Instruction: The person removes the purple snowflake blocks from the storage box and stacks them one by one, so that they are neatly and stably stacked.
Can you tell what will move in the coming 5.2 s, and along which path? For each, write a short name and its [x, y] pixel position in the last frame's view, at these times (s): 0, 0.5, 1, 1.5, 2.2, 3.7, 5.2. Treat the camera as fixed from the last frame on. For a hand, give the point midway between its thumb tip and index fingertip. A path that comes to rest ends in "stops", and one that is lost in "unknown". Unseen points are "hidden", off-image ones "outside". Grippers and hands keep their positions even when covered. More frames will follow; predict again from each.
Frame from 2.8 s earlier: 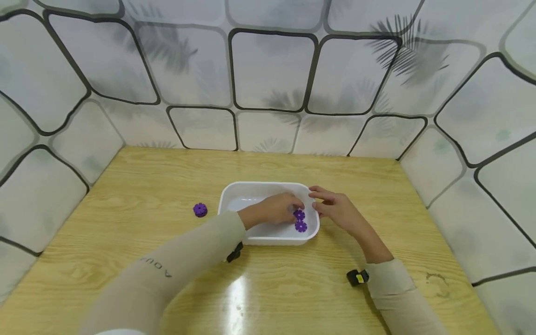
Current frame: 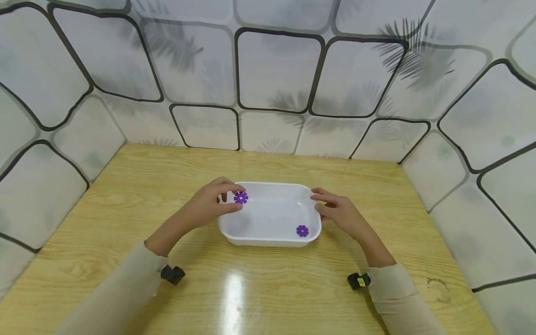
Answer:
purple snowflake block: [241, 197] [200, 200] [199, 204] stops
left hand: [244, 199] [203, 200] [201, 204] [203, 206] [206, 198] [302, 228] [304, 232]

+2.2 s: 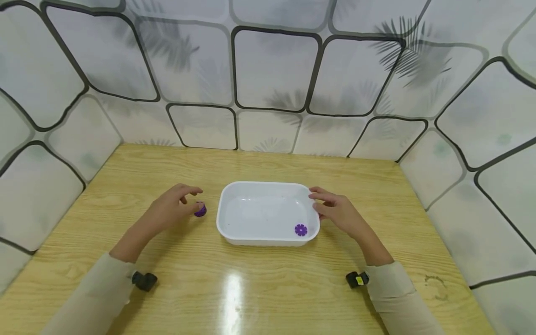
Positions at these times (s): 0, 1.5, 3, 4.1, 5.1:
purple snowflake block: [301, 230] [301, 230] [300, 230] [296, 213] [277, 205]
left hand: [204, 198] [300, 227] [303, 232] [296, 210] [279, 207]

